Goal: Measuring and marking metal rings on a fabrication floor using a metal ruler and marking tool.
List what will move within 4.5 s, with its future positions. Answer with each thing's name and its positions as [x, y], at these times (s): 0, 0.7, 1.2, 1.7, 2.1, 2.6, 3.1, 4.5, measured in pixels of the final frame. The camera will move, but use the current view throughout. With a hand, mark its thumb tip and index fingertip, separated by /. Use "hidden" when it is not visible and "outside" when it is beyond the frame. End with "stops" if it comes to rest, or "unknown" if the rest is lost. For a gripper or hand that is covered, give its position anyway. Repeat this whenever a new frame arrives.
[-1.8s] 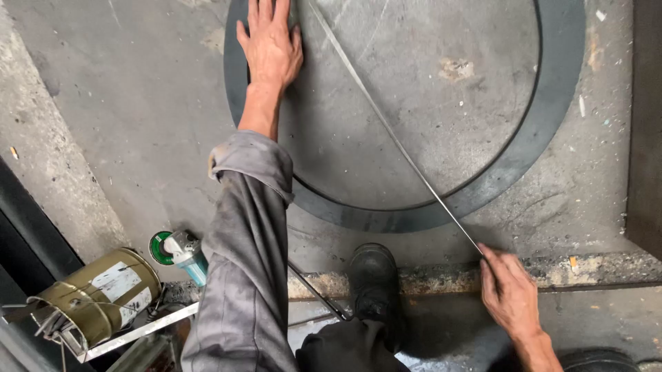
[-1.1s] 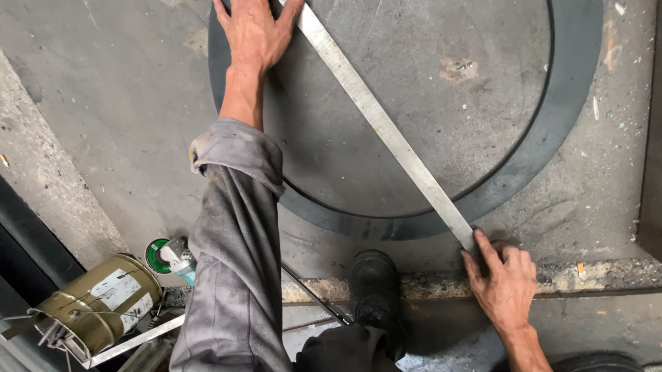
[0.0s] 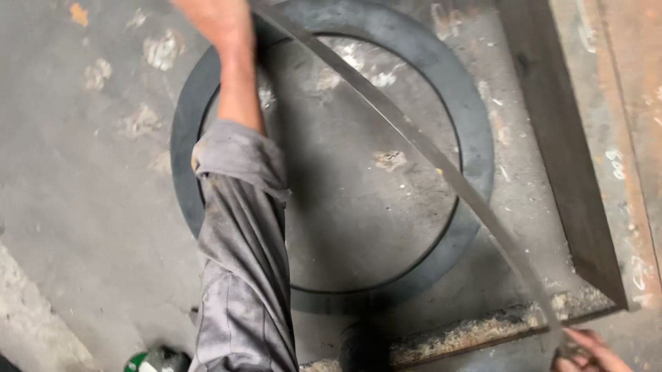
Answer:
long steel ruler: [424, 147] [588, 178] [569, 213] [535, 250] [472, 243] [349, 244] [333, 217] [345, 240]
smaller dark flat ring: hidden hidden [338, 163] [374, 239] [354, 298] [194, 303] [170, 304] [170, 304]
right hand: [567, 349]/[575, 333] [584, 322]/[569, 317] outside/[591, 356] outside outside [481, 364]/[491, 343] [460, 334]/[464, 308] [472, 337]/[477, 316]

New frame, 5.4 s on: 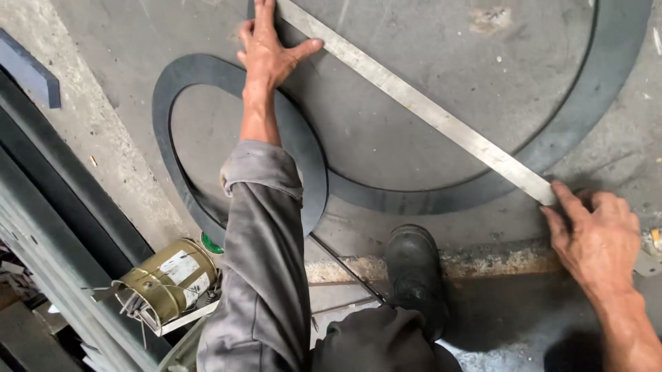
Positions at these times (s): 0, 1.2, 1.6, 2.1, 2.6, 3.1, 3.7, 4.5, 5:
long steel ruler: [424, 107] [379, 81] [379, 81] [415, 92] [429, 103] [434, 105] [416, 96] [402, 36] [481, 259]
left hand: [320, 52]/outside [306, 53]/[253, 2] [304, 54]/[249, 2] [302, 28]/outside [290, 9]/outside [294, 8]/outside [307, 17]/outside outside outside
right hand: [547, 211]/[559, 190] [546, 187]/[553, 158] [542, 186]/[549, 154] [552, 191]/[549, 176] [558, 201]/[559, 186] [557, 204]/[559, 185] [544, 200]/[544, 180] outside unknown

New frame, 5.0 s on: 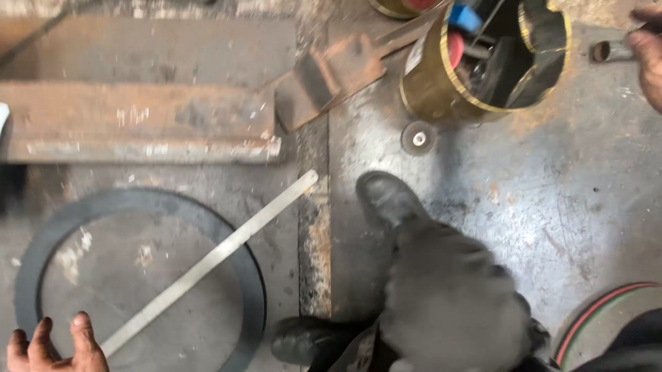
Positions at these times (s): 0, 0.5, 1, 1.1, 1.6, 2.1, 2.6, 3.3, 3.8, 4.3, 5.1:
long steel ruler: [191, 277] [191, 277] [191, 277] [191, 277] [191, 277] [191, 277] [191, 277] [191, 277] [191, 277] [191, 277] [237, 201]
gold bucket of grinding discs: [484, 54] [484, 54] [484, 54] [484, 54] [469, 157] [540, 200] stops
metal bucket of wrenches: [405, 6] [405, 6] [405, 6] [405, 6] [405, 6] [405, 6] [463, 59] [474, 54] [489, 50] hidden hidden
thin wire scriber: hidden hidden hidden hidden hidden hidden hidden hidden hidden outside [322, 146]
left hand: [82, 325]/[48, 336] [247, 337]/[230, 306] [237, 301]/[223, 283] [235, 292]/[222, 275] [236, 286]/[225, 272] [241, 288]/[233, 276] [235, 291]/[229, 280] [396, 70]/[392, 80] [412, 64]/[414, 71] [282, 65]/[268, 59] [305, 208]/[287, 198]

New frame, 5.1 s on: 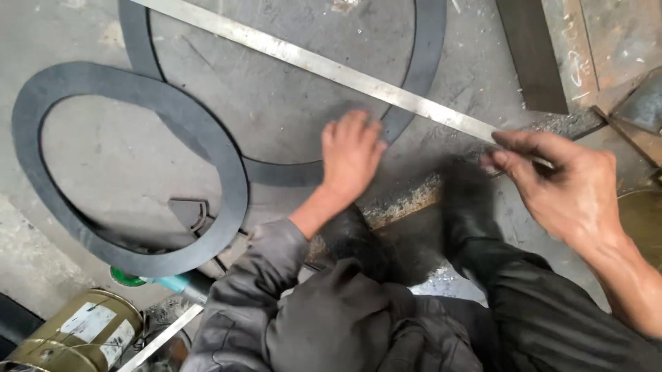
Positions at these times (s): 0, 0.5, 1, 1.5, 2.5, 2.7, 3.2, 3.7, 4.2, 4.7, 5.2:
long steel ruler: [316, 64] [324, 49] [326, 58] [325, 60] [321, 57] [316, 55] [313, 59] [260, 52] [237, 48] stops
thin wire scriber: [528, 157] [443, 87] [436, 89] [430, 85] [423, 82] [436, 67] [472, 26] outside outside outside outside
left hand: [382, 141]/[373, 115] [407, 132]/[409, 90] [403, 135]/[408, 94] [404, 133]/[406, 93] [404, 132]/[404, 90] [405, 129]/[403, 87] [254, 56]/[213, 26] [146, 9]/outside [153, 13]/outside stops
right hand: [499, 155]/[498, 139] [447, 91]/[444, 83] [436, 89]/[432, 85] [430, 88]/[428, 83] [426, 86]/[425, 82] [456, 93]/[452, 97] [480, 32]/[472, 22] outside outside outside outside

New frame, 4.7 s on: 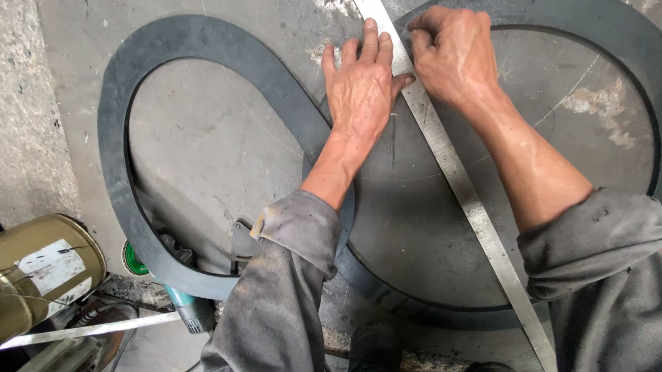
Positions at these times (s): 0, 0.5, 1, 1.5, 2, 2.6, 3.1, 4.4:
long steel ruler: [455, 176] [458, 174] [460, 174] [473, 166] [490, 200] outside outside outside
large dark flat ring: [494, 160] [494, 160] [494, 160] [494, 160] [494, 160] [544, 173] [532, 212] [532, 212]
smaller dark flat ring: [224, 157] [224, 157] [224, 157] [216, 166] [191, 166] [91, 142] stops
thin wire scriber: [409, 29] [410, 18] [464, 57] hidden hidden outside outside outside
left hand: [408, 81]/[384, 32] [409, 80]/[383, 31] [413, 74]/[387, 25] [363, 195]/[323, 152] [271, 177]/[245, 163] [405, 312]/[426, 303] [386, 325]/[378, 301] [378, 315]/[371, 303]
right hand: [425, 31]/[416, 23] [428, 23]/[414, 14] [487, 70]/[467, 52] [531, 303]/[563, 274] outside/[605, 352] outside outside outside

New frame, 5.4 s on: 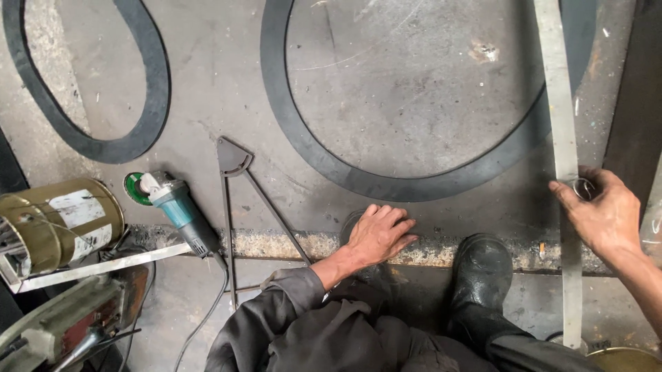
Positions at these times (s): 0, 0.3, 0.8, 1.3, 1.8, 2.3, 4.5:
left hand: [414, 241]/[413, 223] [414, 241]/[411, 222] [415, 241]/[412, 222] [415, 241]/[413, 222] [416, 241]/[413, 222] [416, 242]/[414, 222] [411, 180]/[405, 148]

